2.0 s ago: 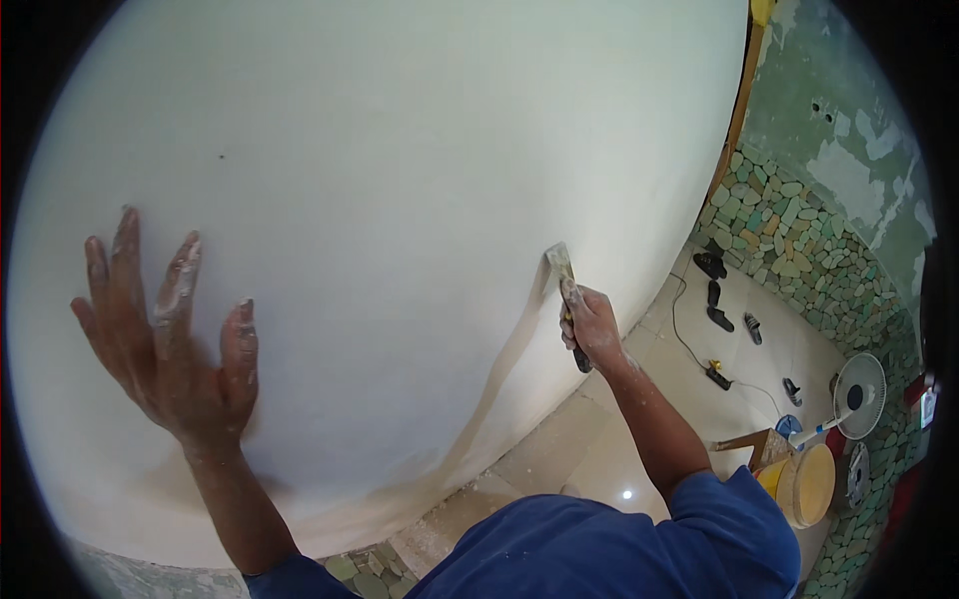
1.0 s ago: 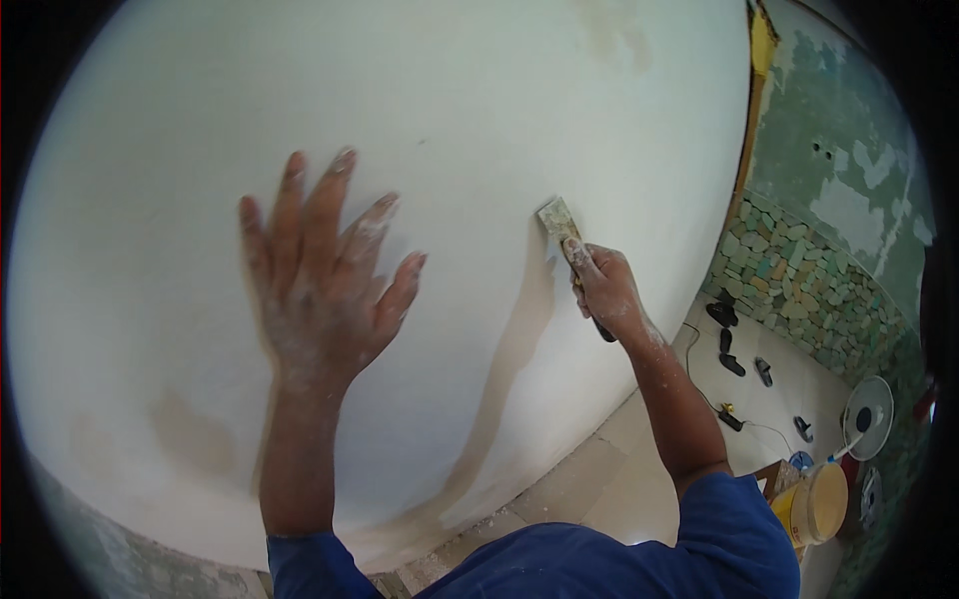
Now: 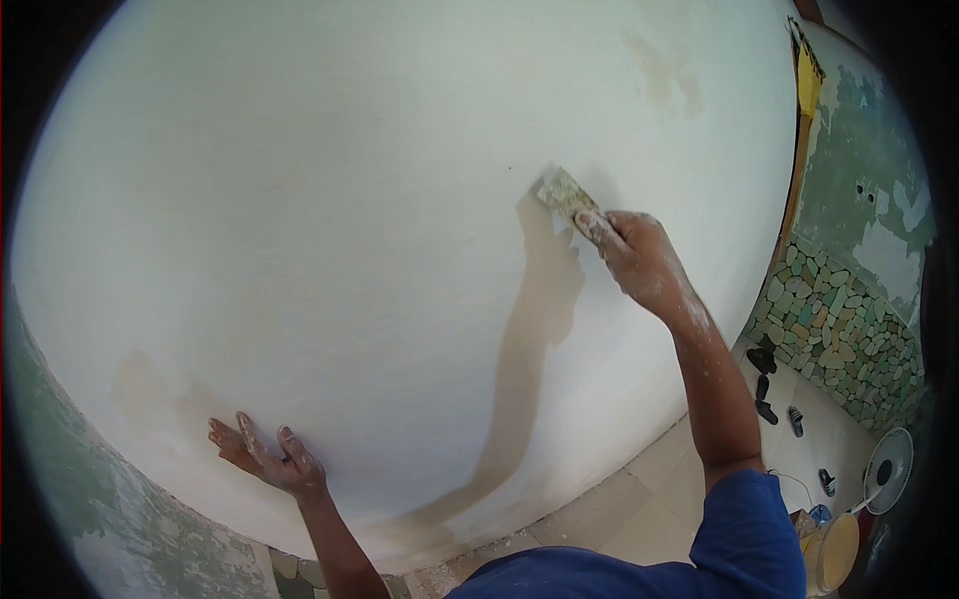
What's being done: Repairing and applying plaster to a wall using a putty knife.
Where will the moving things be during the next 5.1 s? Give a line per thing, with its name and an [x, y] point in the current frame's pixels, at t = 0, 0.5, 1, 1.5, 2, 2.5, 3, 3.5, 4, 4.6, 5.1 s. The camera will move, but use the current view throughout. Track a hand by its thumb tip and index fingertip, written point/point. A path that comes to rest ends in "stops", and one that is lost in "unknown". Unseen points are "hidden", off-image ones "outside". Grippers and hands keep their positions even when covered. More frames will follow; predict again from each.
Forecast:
putty knife with black and yellow handle: [589, 217] [583, 212] [585, 203] [556, 168] [484, 99] [424, 57] outside outside [267, 249] hidden hidden
right hand: [586, 213]/[611, 253] [571, 208]/[603, 241] [579, 200]/[613, 233] [546, 167]/[595, 198] [465, 103]/[537, 123] [413, 57]/[493, 57] outside outside [323, 250]/[330, 228] [632, 487]/[627, 494] [686, 534]/[681, 534]

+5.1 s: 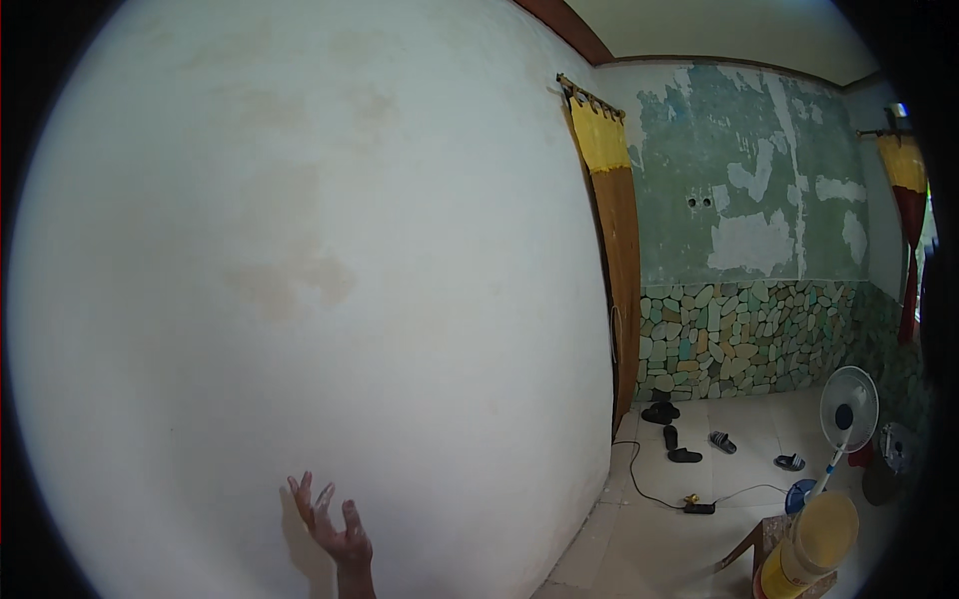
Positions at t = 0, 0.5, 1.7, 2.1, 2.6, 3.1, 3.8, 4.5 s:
putty knife with black and yellow handle: hidden hidden [403, 122] [406, 127] [399, 142] [402, 175] [367, 184] [387, 214]
left hand: [349, 501]/[335, 492] [401, 463]/[366, 447] [393, 496]/[361, 489] [395, 494]/[364, 487] [399, 494]/[369, 485] unknown
right hand: outside [671, 589]/[674, 577] [414, 139]/[410, 129] [419, 142]/[414, 130] [419, 156]/[414, 148] [425, 188]/[417, 175] [394, 202]/[384, 187] [414, 228]/[403, 216]

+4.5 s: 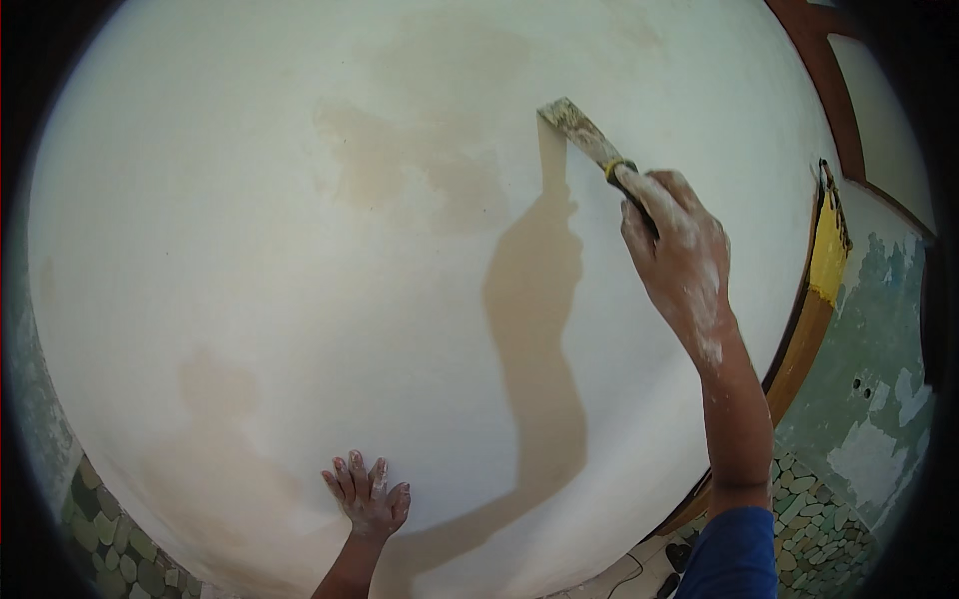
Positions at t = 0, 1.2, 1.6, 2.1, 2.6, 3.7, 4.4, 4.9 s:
putty knife with black and yellow handle: [607, 160] [606, 329] [614, 168] [639, 410] [613, 402] [652, 376] [655, 376] [636, 432]
left hand: [402, 485]/[379, 458] [389, 486]/[366, 458] [387, 485]/[364, 457] stops
right hand: [634, 202]/[629, 177] [603, 380]/[616, 353] [621, 219]/[630, 195] [631, 447]/[647, 428] [606, 437]/[619, 419] [643, 409]/[657, 394] [643, 411]/[657, 396] [625, 456]/[636, 447]

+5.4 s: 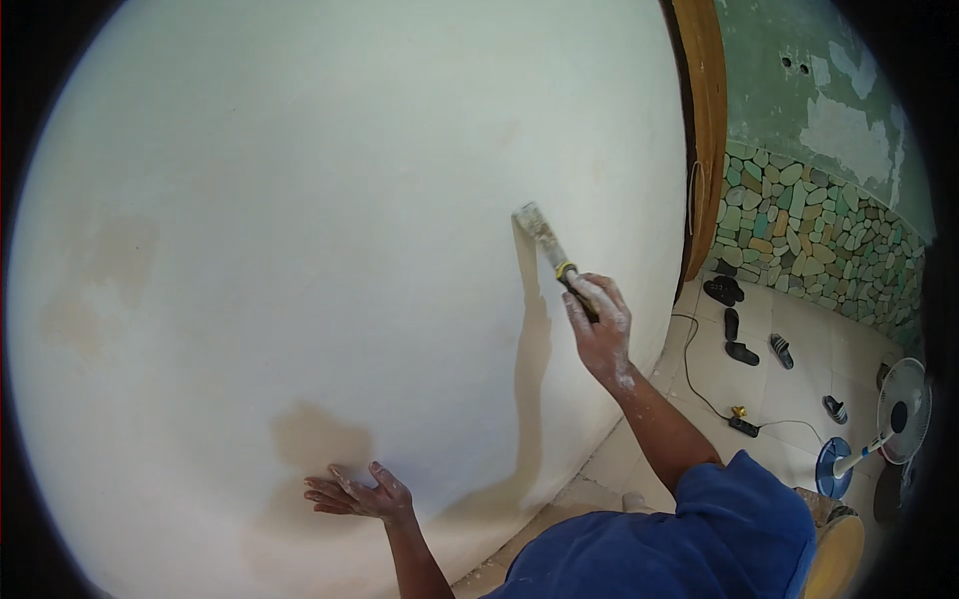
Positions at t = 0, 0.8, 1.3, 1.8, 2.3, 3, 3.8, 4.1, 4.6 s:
putty knife with black and yellow handle: [559, 262] [606, 340] [705, 348] [701, 274] [657, 194] [661, 186] [659, 171] [667, 180] [671, 182]
left hand: [370, 465]/[327, 466] [360, 469]/[313, 470] [329, 406]/[274, 416] [461, 291]/[407, 279] [479, 287]/[421, 277] [480, 285]/[431, 273] stops
right hand: [573, 290]/[576, 270] [614, 363]/[622, 340] [703, 366]/[708, 351] [705, 292]/[708, 278] [665, 216]/[667, 197] [669, 205]/[670, 187] [667, 190]/[667, 174] [674, 197]/[675, 183] [677, 199]/[678, 184]

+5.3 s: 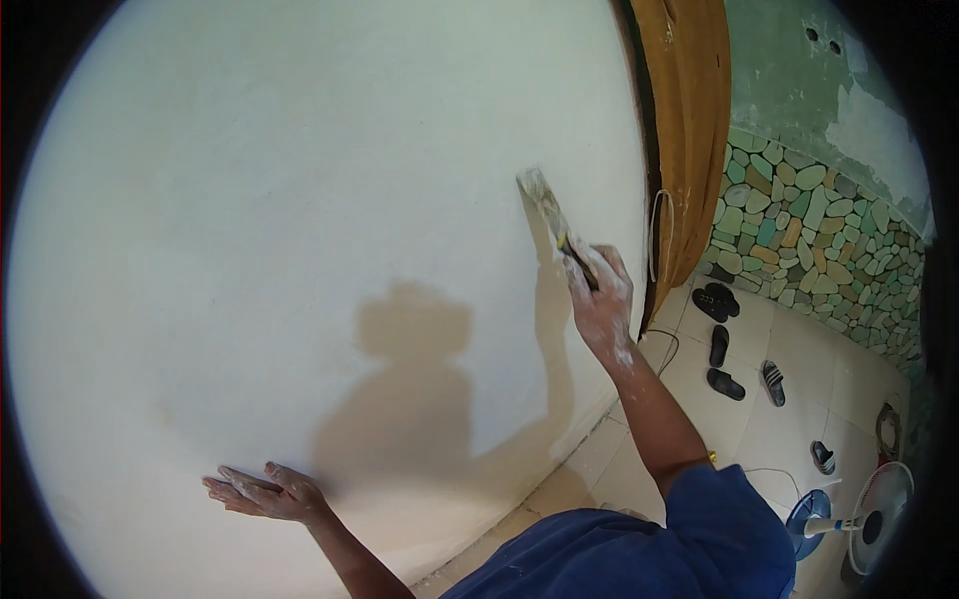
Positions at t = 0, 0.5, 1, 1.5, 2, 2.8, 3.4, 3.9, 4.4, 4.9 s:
putty knife with black and yellow handle: [560, 234] [559, 245] [590, 262] [615, 158] [642, 286] [645, 117] [641, 182] [661, 161] [633, 182] [645, 236]
left hand: [262, 467]/[223, 468] [263, 467]/[219, 469] [263, 467]/[220, 470] [261, 468]/[217, 468] [258, 473]/[212, 472] [280, 478]/[241, 478] [293, 476]/[241, 467] [323, 422]/[270, 411] [360, 365]/[302, 375] [360, 366]/[299, 380]
right hand: [571, 264]/[575, 235] [571, 271]/[575, 241] [595, 287]/[602, 262] [621, 189]/[628, 170] [645, 306]/[653, 287] [652, 148]/[659, 125] [648, 201]/[653, 181] [666, 185]/[672, 163] [641, 206]/[645, 183] [654, 254]/[655, 234]

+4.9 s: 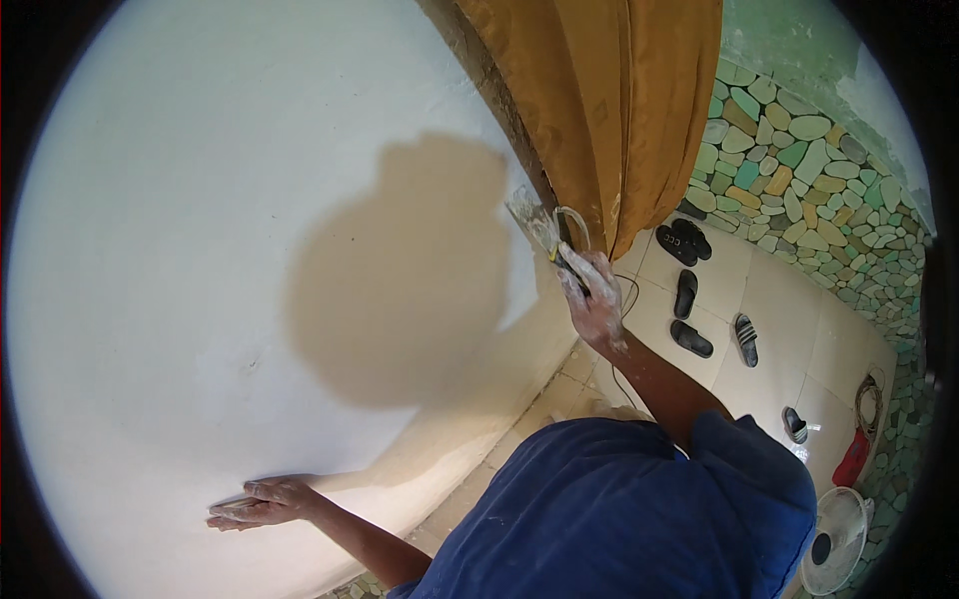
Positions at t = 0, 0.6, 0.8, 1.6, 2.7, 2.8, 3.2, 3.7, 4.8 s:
putty knife with black and yellow handle: [551, 250] [550, 230] [556, 237] [555, 232] [552, 224] [552, 226] [552, 222] [528, 195] [651, 496]
left hand: [245, 486]/[211, 508] [244, 485]/[212, 508] [245, 484]/[212, 507] [246, 486]/[212, 509] [246, 483]/[213, 507] [247, 483]/[214, 508] [247, 484]/[213, 507] [247, 486]/[216, 511] [568, 377]/[575, 360]
right hand: [565, 274]/[566, 250] [564, 260]/[565, 236] [570, 265]/[572, 242] [572, 261]/[573, 236] [568, 253]/[569, 231] [565, 254]/[567, 232] [567, 249]/[567, 227] [548, 230]/[549, 203] [643, 502]/[658, 495]

